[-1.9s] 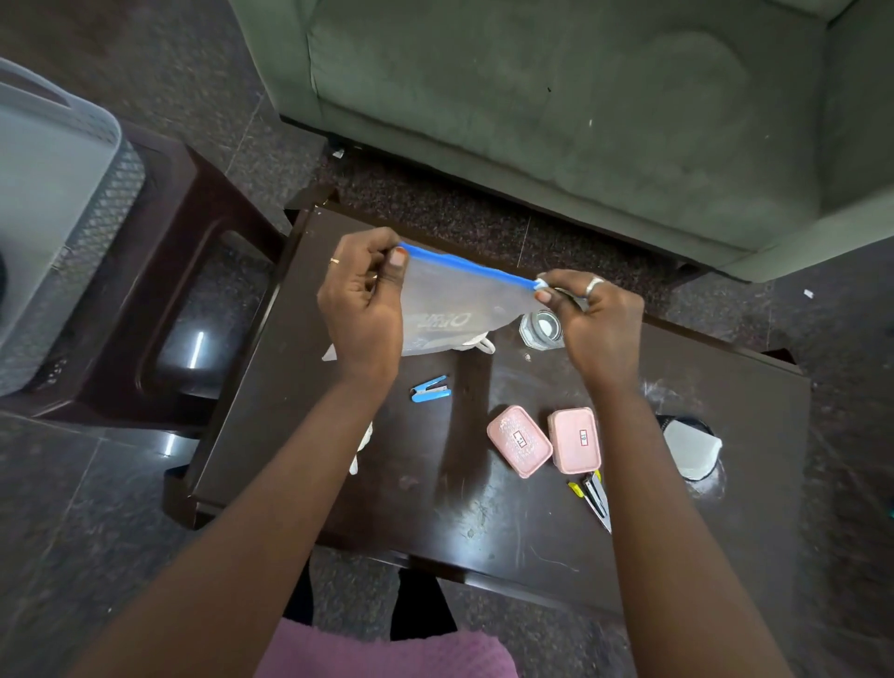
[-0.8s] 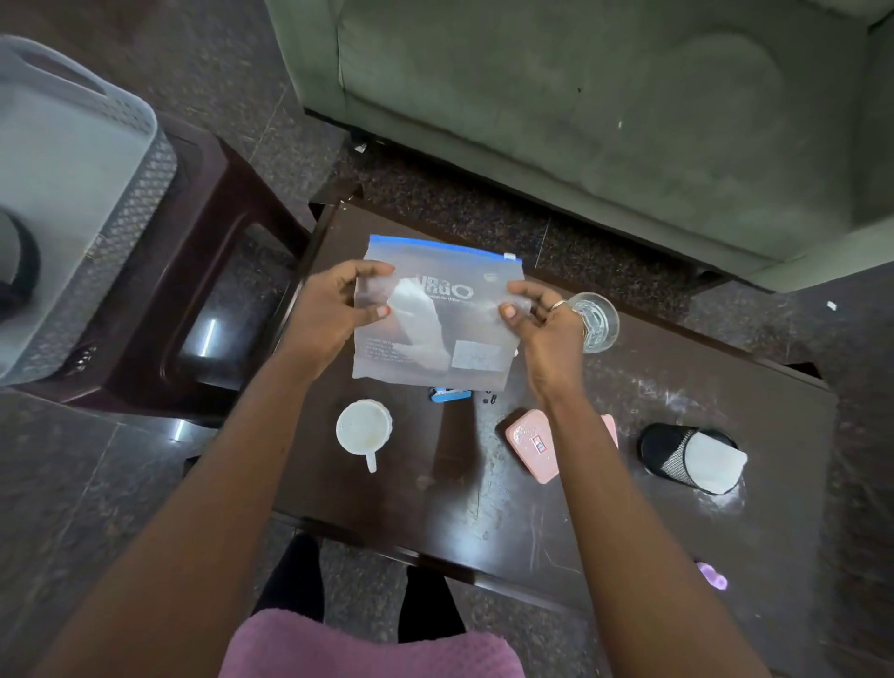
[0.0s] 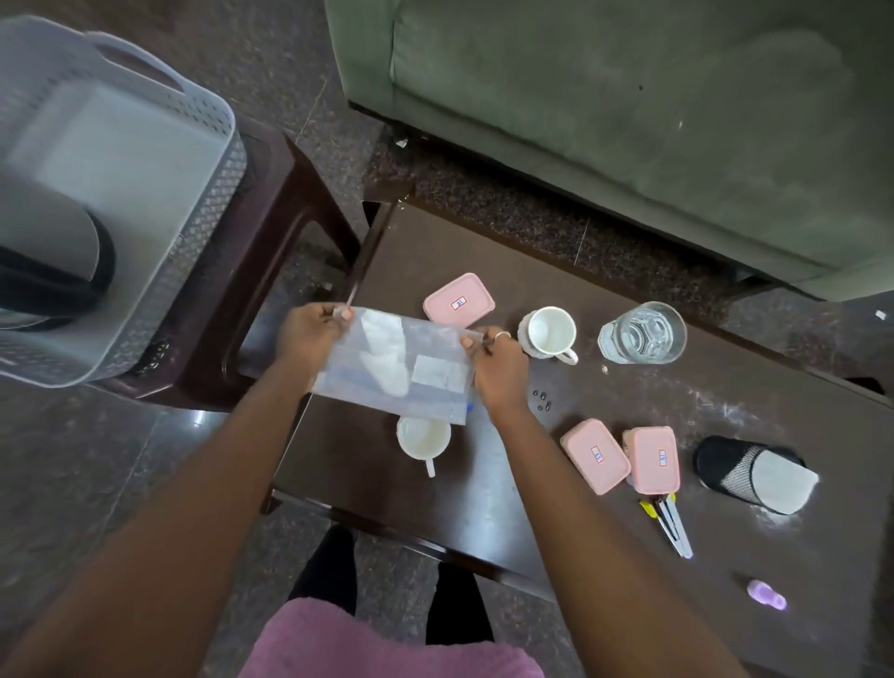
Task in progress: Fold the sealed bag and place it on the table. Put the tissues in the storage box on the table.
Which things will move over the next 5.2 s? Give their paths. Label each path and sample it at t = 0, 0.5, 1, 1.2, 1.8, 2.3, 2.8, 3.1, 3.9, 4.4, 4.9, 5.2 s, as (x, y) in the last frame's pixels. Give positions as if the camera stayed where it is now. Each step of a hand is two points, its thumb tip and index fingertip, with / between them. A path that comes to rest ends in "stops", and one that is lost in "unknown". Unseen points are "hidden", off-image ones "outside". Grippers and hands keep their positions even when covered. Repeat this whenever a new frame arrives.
clear zip bag with blue seal: (398, 366) (398, 358) (422, 367) (430, 345) (410, 346) stops
black mesh holder: (738, 470) (738, 470) (738, 470) (738, 470) (738, 470) (756, 475) (739, 467) (747, 472) (685, 360) (680, 356) stops
folded white tissues: (782, 482) (782, 482) (782, 482) (782, 482) (782, 482) (765, 477) (749, 467) (765, 472) (702, 359) (697, 352) stops
left hand: (350, 309)/(349, 312) (337, 303)/(337, 316) (381, 319)/(368, 293) (384, 302)/(372, 278) (616, 413)/(623, 396) (765, 521)/(764, 429) (751, 500)/(757, 437) (720, 478)/(745, 423) (653, 369)/(646, 294) (651, 367)/(638, 295) (652, 365)/(638, 295) (659, 364)/(643, 294)
right hand: (466, 337)/(465, 346) (477, 335)/(472, 356) (468, 374)/(482, 368) (474, 356)/(496, 345) (655, 433)/(661, 430) (788, 486)/(794, 492) (784, 476)/(768, 471) (757, 463)/(793, 448) (682, 386)/(714, 328) (673, 380)/(707, 325) stops

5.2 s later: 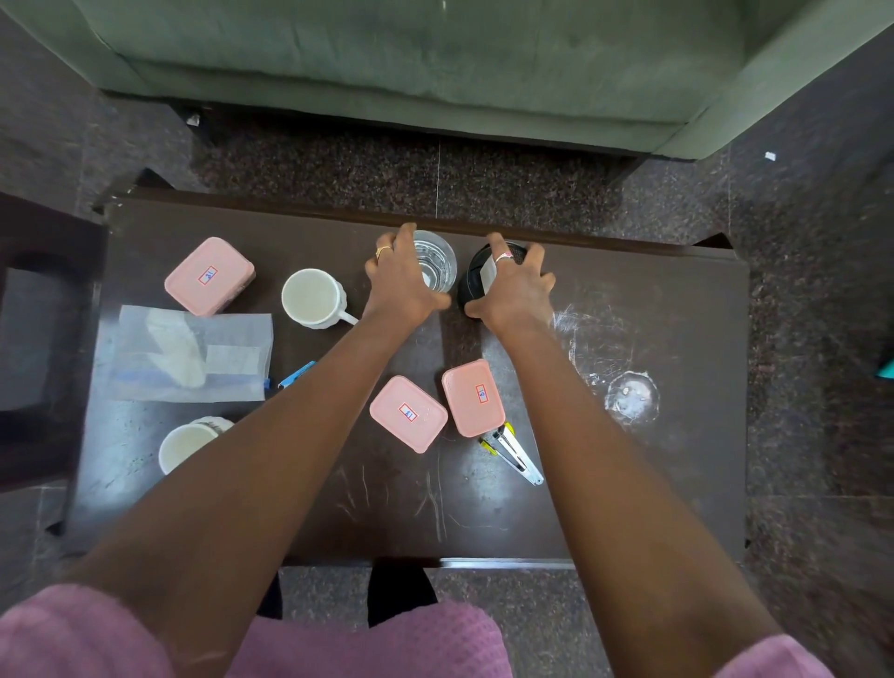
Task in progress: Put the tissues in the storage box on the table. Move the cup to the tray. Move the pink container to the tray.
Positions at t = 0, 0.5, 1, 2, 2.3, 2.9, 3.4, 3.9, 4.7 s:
black mesh holder: (481, 278) (485, 276) (498, 289) stops
white mug: (190, 445) (190, 445) (190, 445) (29, 372) outside outside outside outside outside
white mug: (313, 298) (313, 298) (313, 298) (150, 254) outside outside outside outside outside
left hand: (446, 295)/(408, 222) (448, 296)/(408, 219) (293, 351)/(260, 312) (76, 377)/(27, 344) outside outside outside outside (245, 290)/(174, 242)
right hand: (468, 309)/(492, 237) (469, 313)/(503, 224) (392, 371)/(390, 336) (155, 287)/(128, 218) outside outside outside (55, 301)/(59, 282) (408, 435)/(421, 370)

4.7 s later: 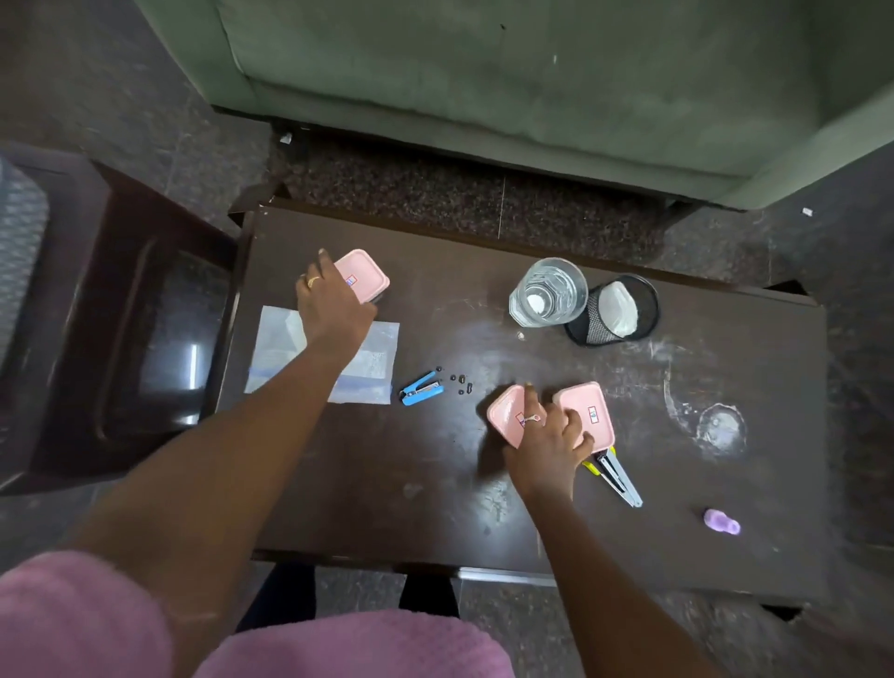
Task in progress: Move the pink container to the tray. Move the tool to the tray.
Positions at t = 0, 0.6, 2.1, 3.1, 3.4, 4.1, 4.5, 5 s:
pink lidded container: (359, 277) outside outside stops
pink lidded container: (514, 414) (248, 261) outside stops
pink lidded container: (587, 415) (587, 415) (587, 415) (583, 420) (580, 424) (350, 345) outside outside
yellow and silver cutter tools: (615, 477) (615, 477) (615, 477) (598, 459) (592, 461) (417, 384) (212, 328) (91, 277)
left hand: (375, 300)/(319, 251) (21, 213)/outside (94, 276)/(67, 230) (561, 432)/(594, 366) (563, 441)/(604, 399) (349, 378)/(328, 308) outside outside
right hand: (517, 449)/(532, 387) (250, 307)/(267, 239) (147, 274)/(160, 247) (592, 468)/(620, 433) (612, 486)/(616, 457) (422, 405)/(427, 379) (207, 352)/(216, 316) (93, 300)/(99, 261)

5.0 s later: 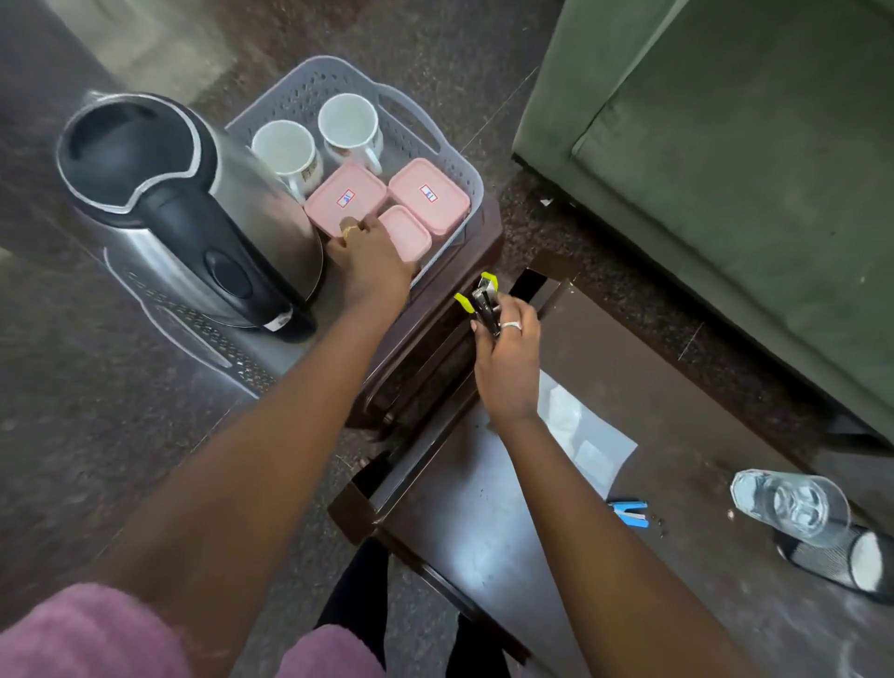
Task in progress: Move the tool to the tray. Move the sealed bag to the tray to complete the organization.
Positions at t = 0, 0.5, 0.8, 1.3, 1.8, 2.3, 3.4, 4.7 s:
pink lidded container: (401, 235) (387, 247) stops
yellow and silver cutter tools: (482, 303) (422, 244) (329, 310) (331, 331) stops
small blue stapler: (630, 513) (630, 513) (630, 513) (630, 513) (630, 513) (630, 513) (667, 565) (361, 296)
small purple bottle: outside outside outside outside outside outside outside (379, 281)
left hand: (414, 255)/(365, 217) (365, 282)/(368, 240) (332, 373)/(339, 327) (315, 381)/(317, 363) (353, 350)/(356, 341) (602, 504)/(610, 498) (649, 568)/(678, 542) (353, 311)/(340, 283)
right hand: (480, 324)/(494, 295) (442, 272)/(439, 229) (364, 292)/(329, 279) (349, 287)/(329, 290) (430, 280)/(407, 259) (605, 494)/(597, 484) outside (400, 284)/(383, 265)

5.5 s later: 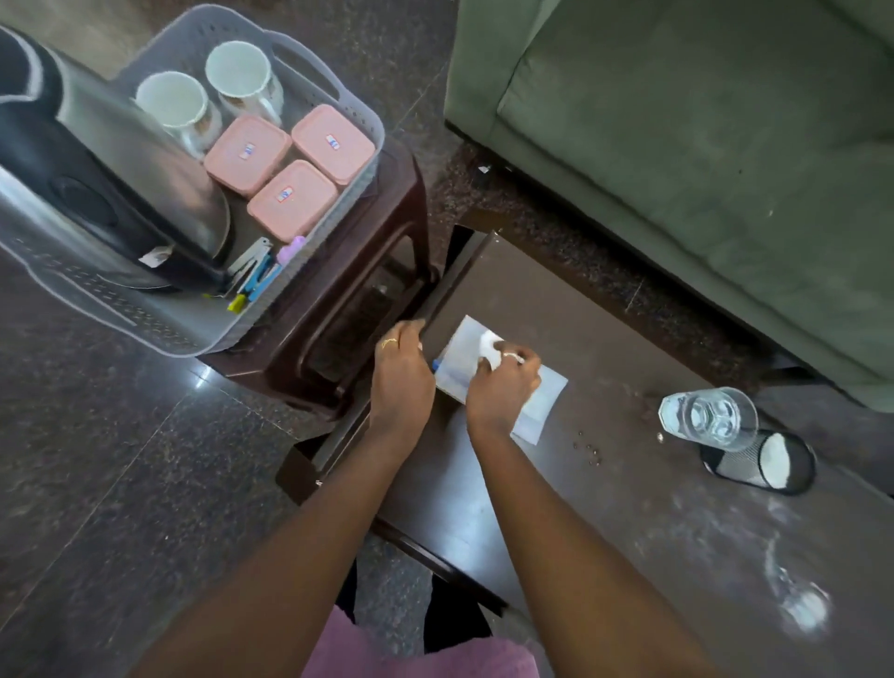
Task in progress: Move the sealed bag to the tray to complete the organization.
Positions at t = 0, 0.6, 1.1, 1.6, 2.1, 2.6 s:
clear zip bag with blue seal: (500, 375) (504, 380) (451, 259) (296, 157) (279, 170) (286, 157)
left hand: (411, 345)/(416, 316) (466, 370)/(439, 347) (396, 280)/(384, 280) (275, 198)/(259, 210) (259, 219)/(246, 236) (241, 205)/(232, 234)
right hand: (490, 359)/(499, 348) (520, 409)/(538, 420) (513, 276)/(528, 261) (379, 144)/(382, 120) (345, 144)/(353, 132) (310, 208)/(338, 166)

